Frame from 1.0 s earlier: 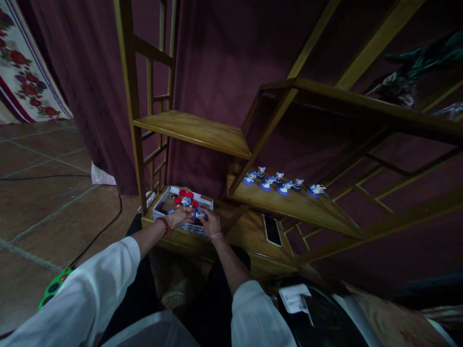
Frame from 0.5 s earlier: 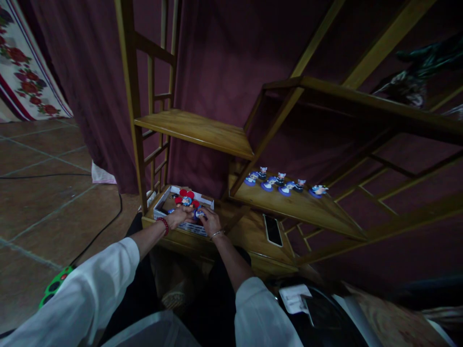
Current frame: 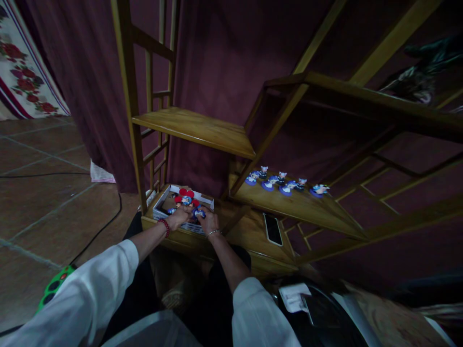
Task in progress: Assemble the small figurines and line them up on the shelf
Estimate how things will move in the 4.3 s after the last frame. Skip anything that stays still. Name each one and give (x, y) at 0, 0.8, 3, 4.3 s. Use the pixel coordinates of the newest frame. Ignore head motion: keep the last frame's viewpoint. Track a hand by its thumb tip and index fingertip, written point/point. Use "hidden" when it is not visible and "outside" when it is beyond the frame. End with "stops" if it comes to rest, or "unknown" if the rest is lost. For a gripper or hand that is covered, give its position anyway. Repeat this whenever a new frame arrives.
small white figurine on a round blue base: (200, 213) (200, 213) (206, 211) (231, 217)
left hand: (196, 216)/(199, 213) (193, 220)/(200, 213) (203, 215)/(202, 213) (228, 223)/(229, 221)
right hand: (199, 214)/(197, 210) (198, 213)/(198, 211) (207, 216)/(206, 206) (230, 226)/(232, 214)

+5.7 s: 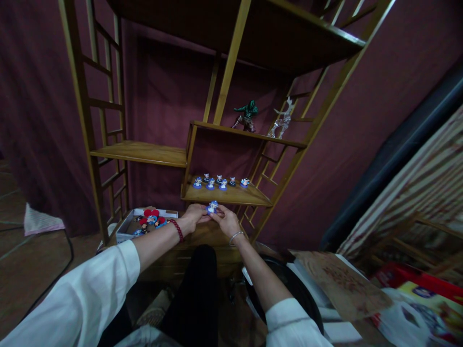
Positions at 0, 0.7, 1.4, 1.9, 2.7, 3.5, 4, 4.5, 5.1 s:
small white figurine on a round blue base: (213, 207) (222, 202) (213, 192) (219, 190) (235, 189) (240, 186) stops
left hand: (211, 213)/(211, 209) (218, 210)/(221, 205) (213, 197)/(212, 193) (219, 196)/(221, 191) (234, 196)/(236, 192) (241, 194)/(240, 188) (241, 193)/(241, 187) (242, 194)/(244, 188) (243, 195)/(245, 190)
right hand: (211, 214)/(211, 207) (220, 210)/(220, 203) (212, 198)/(213, 193) (219, 195)/(219, 192) (234, 196)/(235, 191) (238, 192)/(239, 188) stops

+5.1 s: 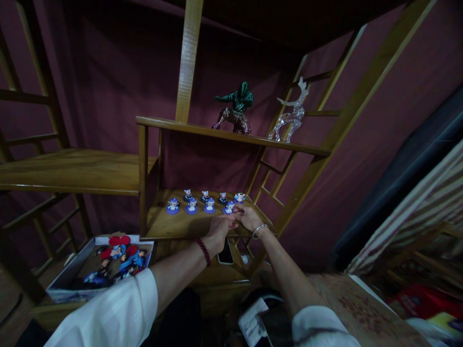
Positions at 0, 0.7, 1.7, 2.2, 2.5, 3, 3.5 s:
left hand: (233, 225)/(235, 219) (234, 224)/(236, 219) (235, 222)/(236, 219) (237, 222)/(237, 219) (237, 223)/(236, 219) (237, 224)/(237, 221) (233, 229)/(235, 230)

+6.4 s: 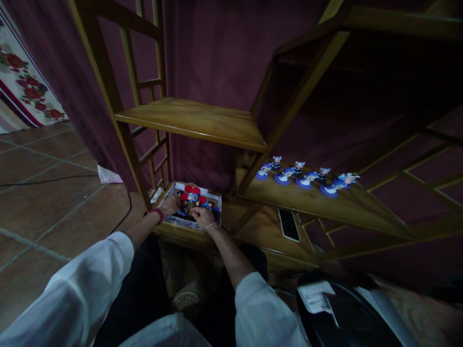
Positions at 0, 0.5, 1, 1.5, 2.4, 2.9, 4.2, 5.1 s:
left hand: (177, 206)/(180, 208) (177, 211)/(182, 211) (177, 207)/(182, 207) (177, 205)/(182, 206) (178, 211)/(186, 207) (181, 210)/(186, 209) (180, 207)/(185, 207) (184, 215)/(190, 216)

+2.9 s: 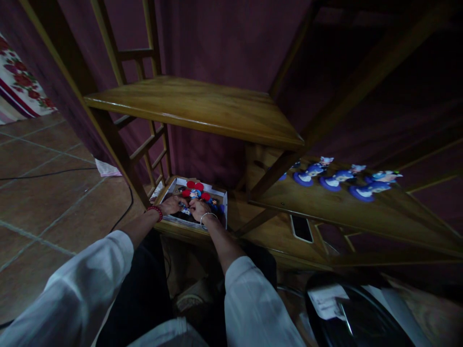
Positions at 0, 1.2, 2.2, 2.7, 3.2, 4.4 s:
figurine in a dark blue outfit: (184, 206) (185, 208) (189, 212) (190, 214) (188, 212) (195, 213)
left hand: (182, 209)/(188, 208) (182, 206)/(187, 206) (186, 215)/(193, 216) (191, 218)/(193, 218) (189, 217)/(192, 215) (194, 214)/(195, 210)

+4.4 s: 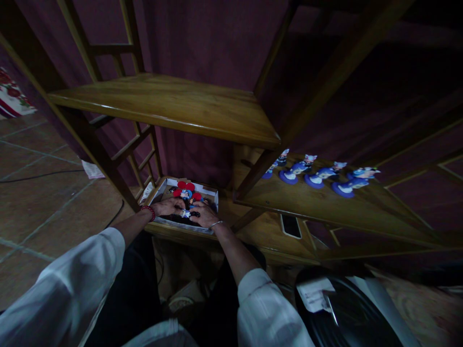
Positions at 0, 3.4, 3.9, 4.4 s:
left hand: (184, 214)/(185, 211) (186, 214)/(188, 217) (187, 213)/(193, 213) (187, 216)/(196, 211)
right hand: (190, 219)/(188, 213) (204, 205)/(203, 200) stops

